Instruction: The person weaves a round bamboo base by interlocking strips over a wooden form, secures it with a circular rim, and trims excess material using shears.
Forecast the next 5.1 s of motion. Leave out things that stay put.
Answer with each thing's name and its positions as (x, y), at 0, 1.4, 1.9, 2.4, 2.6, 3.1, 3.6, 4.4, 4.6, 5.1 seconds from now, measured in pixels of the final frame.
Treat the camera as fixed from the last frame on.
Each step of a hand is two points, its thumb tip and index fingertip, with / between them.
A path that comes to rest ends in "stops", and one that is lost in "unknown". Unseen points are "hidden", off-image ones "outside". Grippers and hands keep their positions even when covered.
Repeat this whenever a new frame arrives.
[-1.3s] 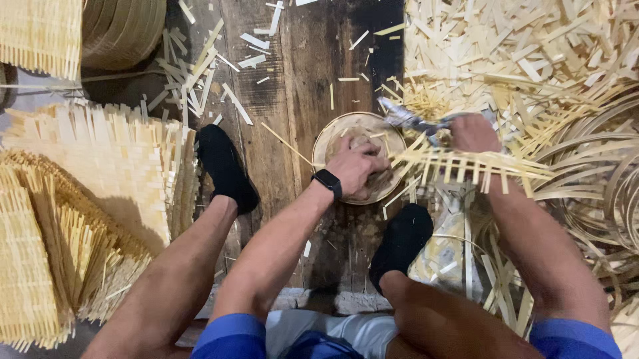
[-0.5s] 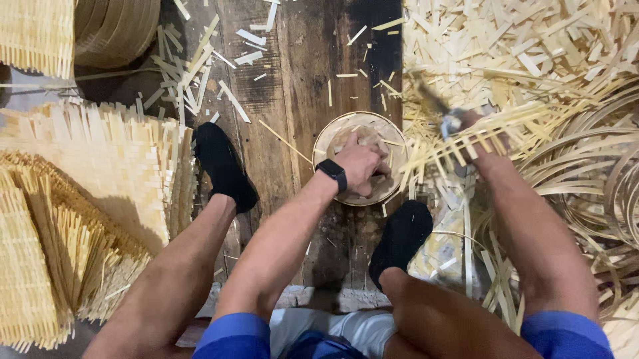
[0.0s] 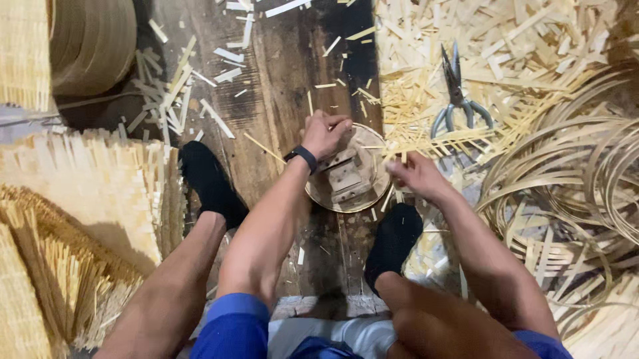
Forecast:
round wooden form: (345, 170) (353, 145) (357, 135) (352, 134) (355, 132) (349, 127) (385, 120) (421, 152) (416, 152) (365, 130)
round woven bamboo tray: (346, 169) (356, 159) (359, 155) (354, 153) (356, 152) (353, 154) (336, 160) (313, 168) outside outside
left hand: (348, 125)/(344, 118) (315, 141)/(315, 142) (329, 161)/(340, 161) (339, 168)/(343, 164) (339, 167)/(344, 165) (324, 165)/(324, 163) (359, 133)/(355, 111) (293, 161)/(294, 156) (238, 102)/(241, 92) (329, 132)/(325, 125)
right hand: (392, 164)/(400, 172) (396, 149)/(398, 152) (391, 152)/(385, 158) (385, 153)/(382, 164) (386, 159)/(380, 160) (394, 146)/(407, 132) (375, 150)/(387, 130) (444, 167)/(436, 152) (439, 164)/(430, 153) (403, 135)/(392, 137)

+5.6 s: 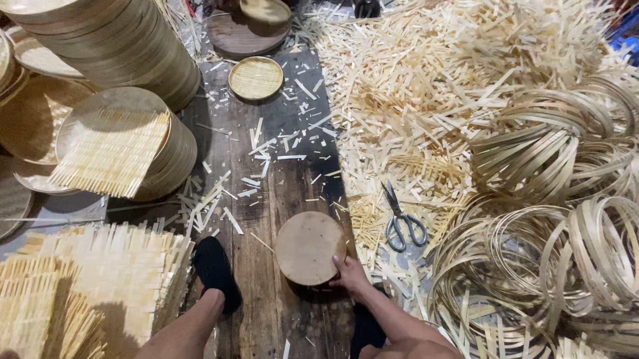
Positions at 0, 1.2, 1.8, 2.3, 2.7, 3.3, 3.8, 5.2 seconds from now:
square woven bamboo mat: (25, 309) outside (308, 235) (308, 230) (304, 232) (303, 230) (303, 232) (314, 239)
small bunch of bamboo hoops: hidden hidden hidden hidden hidden hidden (595, 242) (616, 253)
left hand: (225, 292)/(227, 284) (217, 277)/(226, 262) (294, 280)/(315, 264) (278, 252)/(275, 250) (275, 253)/(272, 250) (272, 252)/(251, 244) (306, 281)/(309, 283) (336, 291)/(337, 293)
right hand: (335, 256)/(330, 259) (351, 267)/(345, 272) (358, 233)/(344, 231) (340, 242)/(343, 236) (341, 245)/(343, 238) (339, 240)/(348, 232) (338, 239)/(344, 233) (609, 245)/(621, 251)

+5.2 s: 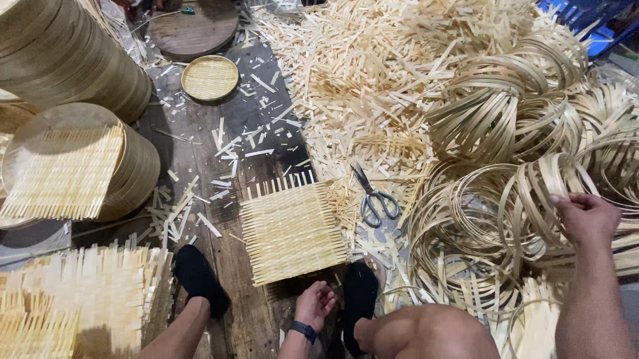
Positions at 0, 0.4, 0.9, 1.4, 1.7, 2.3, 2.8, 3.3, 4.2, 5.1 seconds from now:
thin bamboo rim hoop: hidden hidden (577, 202) (603, 199) (587, 179) (365, 160) (301, 175) (337, 205) (325, 284) (291, 215)
small bunch of bamboo hoops: (561, 204) (577, 192) (572, 200) (603, 197) (589, 177) (367, 160) (552, 158) hidden hidden hidden
left hand: (321, 283)/(323, 285) (329, 285)/(330, 286) (331, 289)/(332, 288) (329, 289)/(329, 288) (351, 293)/(352, 296) (366, 203)/(373, 196) (254, 197)/(263, 193) (277, 219)/(289, 221) (259, 198)/(280, 233) (231, 189)/(233, 208)
right hand: (554, 199)/(565, 202) (573, 189)/(576, 191) (552, 199)/(556, 208) (555, 200)/(571, 203) (550, 194)/(551, 198) (385, 198)/(385, 181) (519, 203)/(523, 196) (369, 160)/(373, 158) (281, 237)/(275, 232) (340, 169)/(334, 190)

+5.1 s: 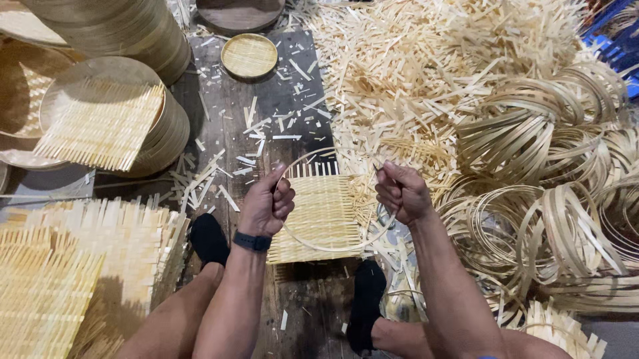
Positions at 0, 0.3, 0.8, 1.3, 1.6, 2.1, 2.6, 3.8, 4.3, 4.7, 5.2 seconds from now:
square woven bamboo mat: (316, 216) (316, 216) (316, 216) (316, 216) (316, 216) (316, 216) (316, 216) (312, 212) (320, 210) (327, 197) (326, 201)
thin bamboo rim hoop: (334, 199) (334, 210) (328, 184) (317, 200) (313, 227) (313, 230) (315, 229) (321, 231) (322, 228) (327, 219) (324, 219)
left hand: (278, 165)/(278, 184) (287, 176)/(292, 192) (269, 175)/(287, 187) (268, 200)/(270, 199) (276, 228)/(272, 223) (279, 235)/(272, 234) (279, 237)/(272, 233) (313, 207)/(312, 196) (316, 194)/(315, 190) (315, 186)/(315, 185) (316, 181)/(316, 184)
right hand: (391, 161)/(382, 181) (383, 167)/(383, 190) (387, 164)/(377, 182) (359, 195)/(359, 189) (346, 220)/(351, 219) (347, 223)/(351, 222) (349, 221)/(352, 221) (318, 261)/(317, 261) (321, 259)/(322, 257) (300, 256)/(302, 224) (325, 187)/(323, 182)

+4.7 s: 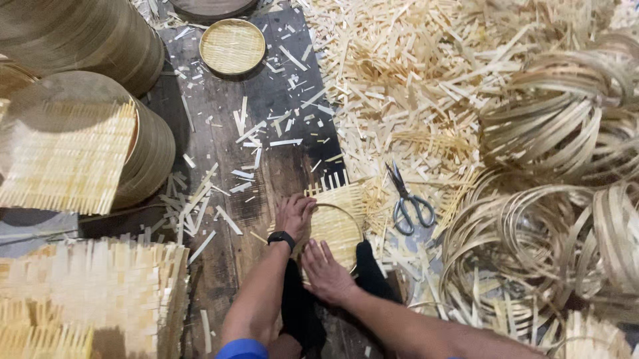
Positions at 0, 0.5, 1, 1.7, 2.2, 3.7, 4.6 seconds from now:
metal shears: (406, 197) (406, 197) (406, 197) (406, 197) (406, 197) (397, 220) (402, 239)
square woven bamboo mat: (327, 229) (327, 236) (322, 237) (323, 244) (312, 246) (318, 251) (324, 252)
thin bamboo rim hoop: (329, 241) (326, 244) (322, 243) (324, 248) (314, 249) (310, 254) (322, 256)
left hand: (313, 204)/(313, 201) (314, 201)/(314, 202) (313, 197)/(307, 204) (302, 198)/(300, 200) (276, 236)/(277, 242) (340, 260)/(295, 234) (335, 274)/(318, 230)
right hand: (302, 287)/(301, 252) (324, 208)/(322, 200) (332, 200)/(336, 206) (300, 195)/(301, 190) (278, 218)/(292, 212) (398, 241)/(409, 226) (386, 253)/(389, 254)

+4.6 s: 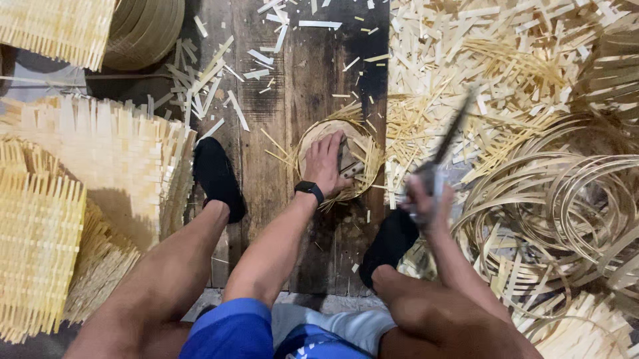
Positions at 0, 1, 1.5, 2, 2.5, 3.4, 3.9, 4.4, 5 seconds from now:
metal shears: (437, 162) (409, 173) (404, 153) (394, 145) (394, 141) (397, 152) (394, 154) (399, 155) (389, 148)
left hand: (348, 182)/(339, 130) (365, 175)/(343, 135) (358, 182)/(365, 140) (362, 179)/(374, 163) (346, 174)/(331, 130) (354, 185)/(345, 131) (367, 158)/(331, 135) (365, 177)/(348, 135) (349, 196)/(367, 161)
right hand: (412, 173)/(416, 175) (399, 181)/(420, 175) (405, 163)/(426, 156) (398, 160)/(423, 146) (400, 157)/(426, 147) (416, 163)/(429, 158) (399, 164)/(422, 167) (409, 166)/(425, 169) (399, 160)/(420, 153)

